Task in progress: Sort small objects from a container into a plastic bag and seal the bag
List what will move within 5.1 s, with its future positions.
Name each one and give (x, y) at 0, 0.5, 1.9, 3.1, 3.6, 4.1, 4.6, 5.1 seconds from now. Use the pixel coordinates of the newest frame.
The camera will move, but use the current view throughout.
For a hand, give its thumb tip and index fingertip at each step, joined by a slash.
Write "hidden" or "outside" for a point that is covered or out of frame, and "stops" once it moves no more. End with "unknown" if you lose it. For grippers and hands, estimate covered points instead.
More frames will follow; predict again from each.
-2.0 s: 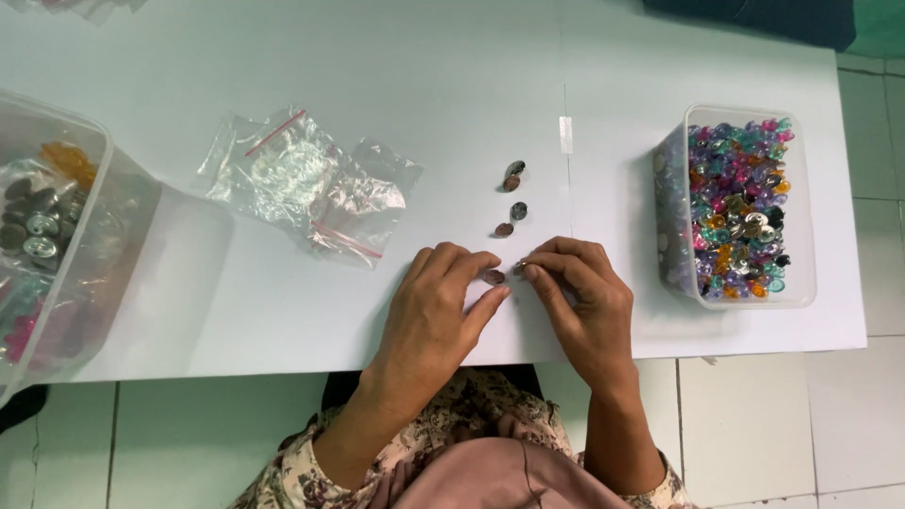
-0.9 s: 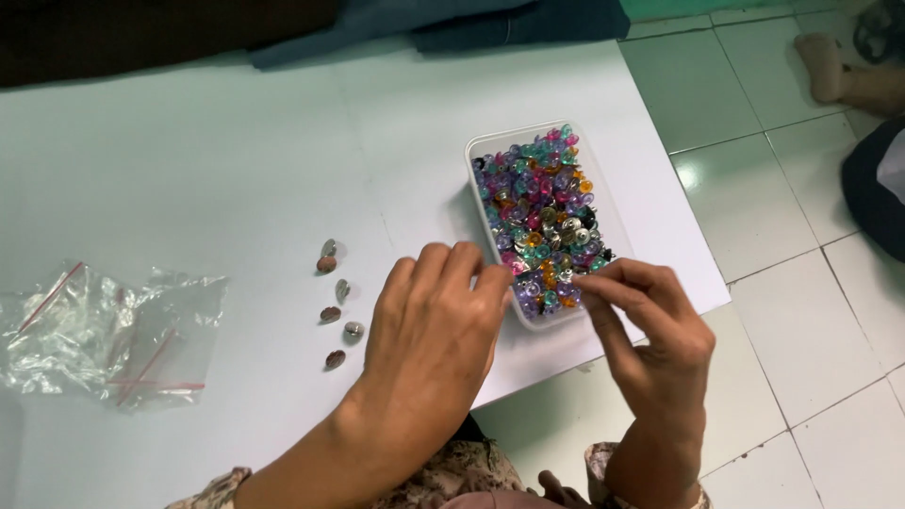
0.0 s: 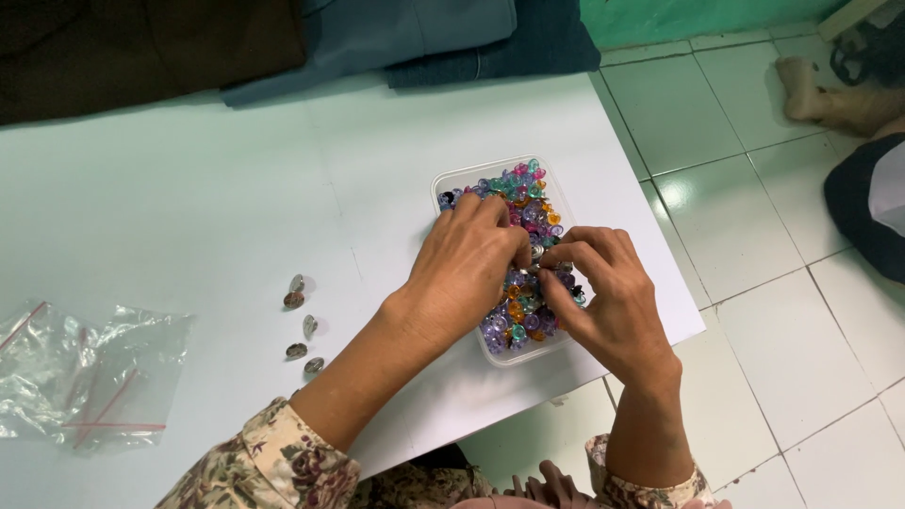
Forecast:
round metal button: (296, 351) (296, 351) (296, 351) (296, 351) (296, 351) (296, 351) (302, 347) (305, 326)
round metal button: hidden (567, 258) (294, 236) (299, 254) stops
left hand: (500, 254)/(515, 266) (498, 257)/(514, 255) (279, 249)/(283, 246) (294, 296)/(290, 294) (278, 250)/(271, 222) (272, 264)/(270, 251) (300, 339)/(285, 339) (305, 332)/(294, 320)
right hand: (538, 272)/(542, 264) (567, 263)/(568, 253) (307, 231)/(313, 236) (303, 282)/(324, 278) (296, 253)/(314, 234) (301, 250)/(309, 237) (303, 325)/(320, 312) (312, 300)/(317, 292)

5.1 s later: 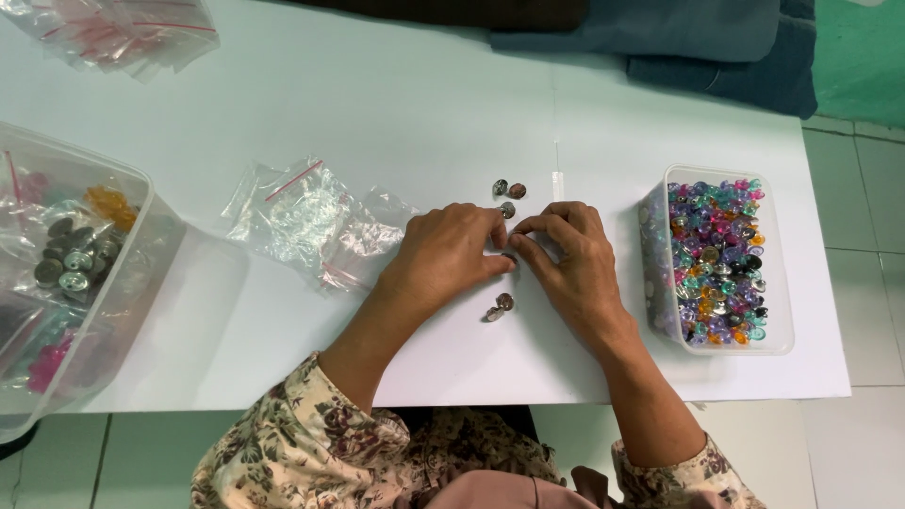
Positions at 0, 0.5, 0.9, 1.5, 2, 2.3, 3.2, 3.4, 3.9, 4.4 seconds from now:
round metal button: (508, 256) (497, 239) (500, 238) (492, 233) stops
round metal button: (492, 314) (492, 314) (492, 314) (492, 314) (499, 286) (506, 275) (490, 260) stops
round metal button: (505, 301) (505, 301) (505, 301) (505, 301) (517, 285) (520, 277) (505, 271) stops
left hand: (506, 261)/(495, 248) (487, 244)/(483, 235) (491, 244)/(484, 231) (497, 298)/(482, 277) (497, 287)/(493, 280) (503, 280)/(494, 265) (692, 292)/(691, 284) (674, 309)/(669, 297) (685, 313)/(690, 291) (689, 291)/(691, 295)
right hand: (518, 236)/(520, 231) (518, 237)/(519, 229) (513, 241)/(514, 231) (522, 270)/(526, 257) (526, 274)/(531, 271) (529, 266)/(532, 259) (776, 319)/(778, 306) (756, 319)/(758, 309) (726, 307)/(718, 278) (721, 313)/(715, 285)

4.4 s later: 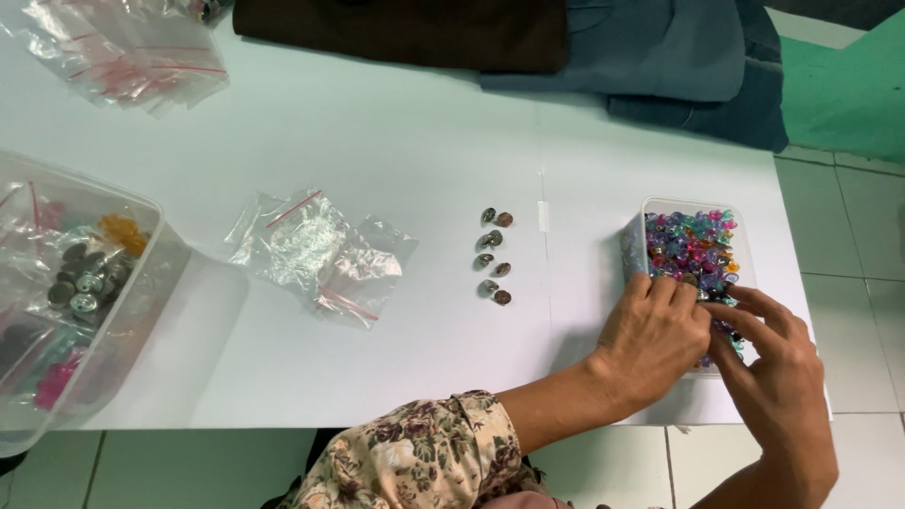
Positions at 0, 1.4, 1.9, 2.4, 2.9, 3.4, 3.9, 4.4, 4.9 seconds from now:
left hand: (681, 315)/(683, 319) (676, 322)/(684, 307) (673, 321)/(685, 309) (673, 322)/(680, 313) (679, 320)/(678, 311) (682, 318)/(676, 311) (682, 318)/(677, 312) (686, 319)/(684, 310) (704, 315)/(720, 294)
right hand: (713, 337)/(705, 309) (702, 361)/(715, 324) (696, 337)/(696, 318) (724, 345)/(719, 326) (697, 321)/(708, 304) (696, 329)/(704, 307) (690, 333)/(697, 328) (702, 325)/(703, 319) (733, 319)/(728, 318)

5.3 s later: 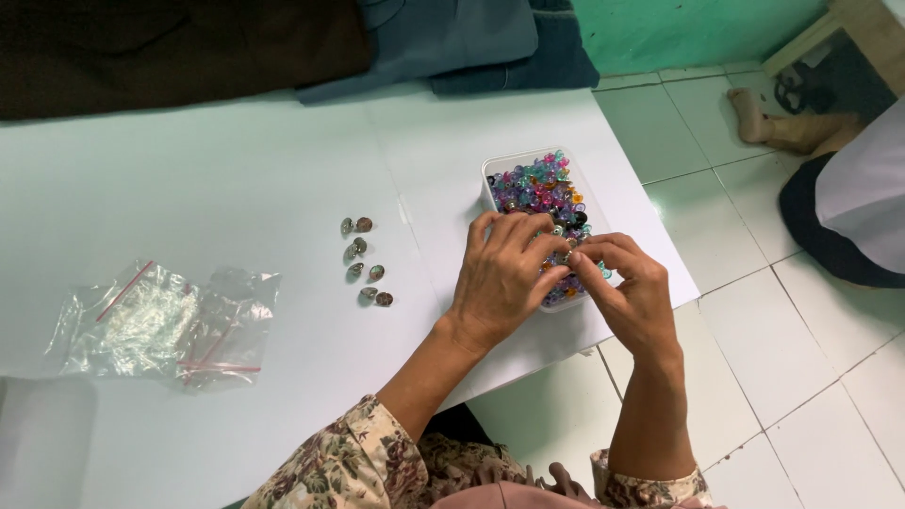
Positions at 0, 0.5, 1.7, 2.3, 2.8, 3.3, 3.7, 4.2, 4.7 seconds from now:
small clear zip bag with red seal: (229, 328) (229, 328) (229, 328) (257, 297) (327, 204) (310, 209) (317, 215) (324, 219) (330, 220)
round metal button: (568, 249) (477, 298) hidden (390, 327) stops
round metal button: (574, 254) (493, 311) (405, 317) stops
left hand: (567, 270)/(563, 244) (472, 309)/(474, 294) (216, 408)/(220, 390) (277, 304)/(249, 257) (325, 188)/(320, 184) (333, 222)/(323, 229) (343, 224)/(329, 237) (355, 249)/(330, 206) (358, 236)/(320, 171)
right hand: (569, 257)/(569, 259) (502, 315)/(490, 310) (272, 374)/(264, 343) (308, 278)/(302, 276) (368, 197)/(356, 173) (346, 232)/(339, 211) (351, 238)/(345, 209) (354, 226)/(354, 223) (356, 224)/(357, 229)

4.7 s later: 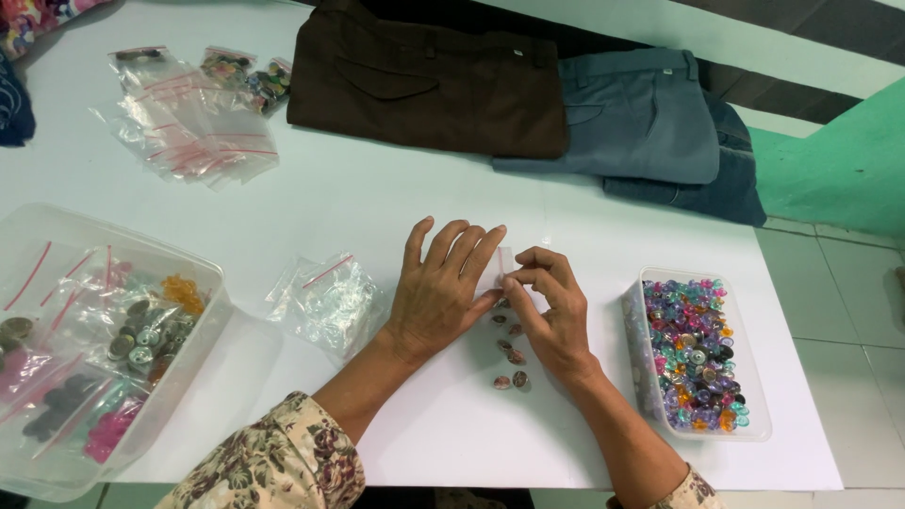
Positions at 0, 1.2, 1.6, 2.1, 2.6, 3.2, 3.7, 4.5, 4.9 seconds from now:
small clear zip bag with red seal: (489, 270) (474, 270) (480, 274) (481, 277) (472, 250) (477, 264) (487, 274) (478, 264) (488, 281)
round metal button: (505, 306) (505, 306) (505, 306) (505, 306) (504, 297) (512, 287) (515, 282) hidden hidden
round metal button: (495, 309) (495, 309) hidden hidden hidden hidden (496, 277) hidden hidden
round metal button: (515, 329) (515, 329) (515, 329) (515, 329) (515, 329) (515, 329) (515, 329) (515, 318) (530, 279)
round metal button: (499, 320) (499, 320) (499, 320) (499, 320) (499, 320) (499, 320) (499, 320) (499, 314) (521, 275)
round metal button: hidden (505, 284) (510, 266) (515, 269) (464, 262) hidden hidden hidden hidden
left hand: (501, 290)/(501, 229) (496, 287)/(480, 244) (502, 295)/(487, 249) (507, 298)/(493, 250) (501, 272)/(474, 210) (501, 279)/(484, 227) (511, 295)/(500, 239) (498, 279)/(482, 225) (507, 299)/(497, 247)
right hand: (511, 281)/(507, 285) (508, 282)/(506, 271) (516, 274)/(514, 256) (520, 274)/(514, 258) (499, 302)/(503, 287) (513, 290)/(508, 280) (521, 273)/(519, 253) (506, 319)/(500, 308) (525, 287)/(523, 271)

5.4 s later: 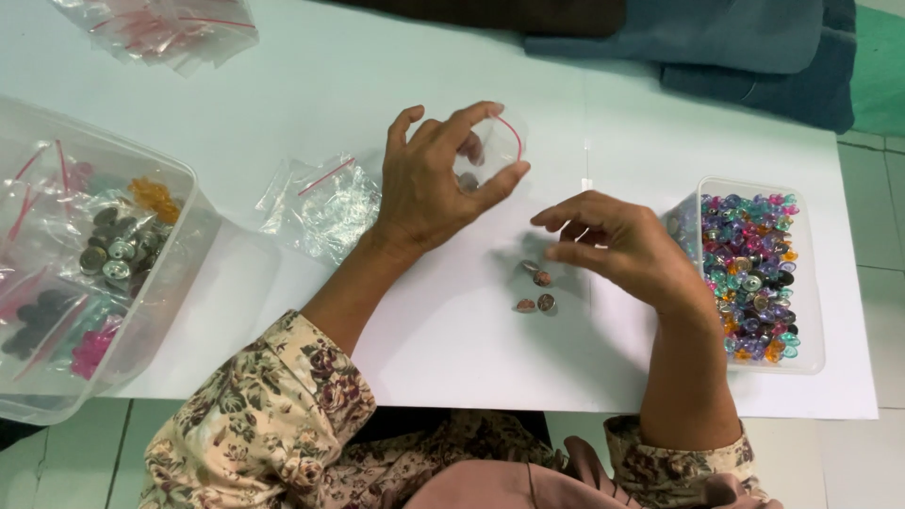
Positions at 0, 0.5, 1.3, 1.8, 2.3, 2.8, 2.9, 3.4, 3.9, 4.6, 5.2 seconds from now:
small clear zip bag with red seal: (489, 151) (484, 149) (511, 176) (490, 143) (515, 187) (506, 161) (503, 162) (510, 179) (508, 163) (548, 181) (526, 200)
round metal button: (529, 267) (527, 270) (546, 196) (526, 174) (569, 169) hidden hidden hidden hidden hidden hidden
round metal button: (525, 305) (525, 305) (525, 305) (525, 305) (525, 305) (525, 305) (525, 305) (570, 198) hidden hidden hidden
round metal button: (544, 303) (544, 303) (544, 303) (544, 303) (544, 303) (544, 303) (544, 303) (576, 202) hidden hidden hidden
left hand: (523, 172)/(497, 111) (518, 171)/(492, 112) (537, 204)/(521, 141) (523, 168)/(500, 108) (539, 211)/(523, 152) (534, 190)/(510, 129) (532, 188)/(507, 127) (541, 206)/(517, 141) (542, 179)/(499, 142) (527, 230)/(538, 180) (515, 236)/(512, 207)
right hand: (546, 254)/(541, 226) (530, 282)/(519, 270) (583, 203)/(574, 190) (538, 197)/(529, 163) (566, 172)/(567, 153) (558, 245)/(562, 227) (541, 293)/(549, 272) (571, 209)/(573, 192) (545, 179)/(564, 131) (548, 207)/(552, 177) (541, 213)/(537, 221)

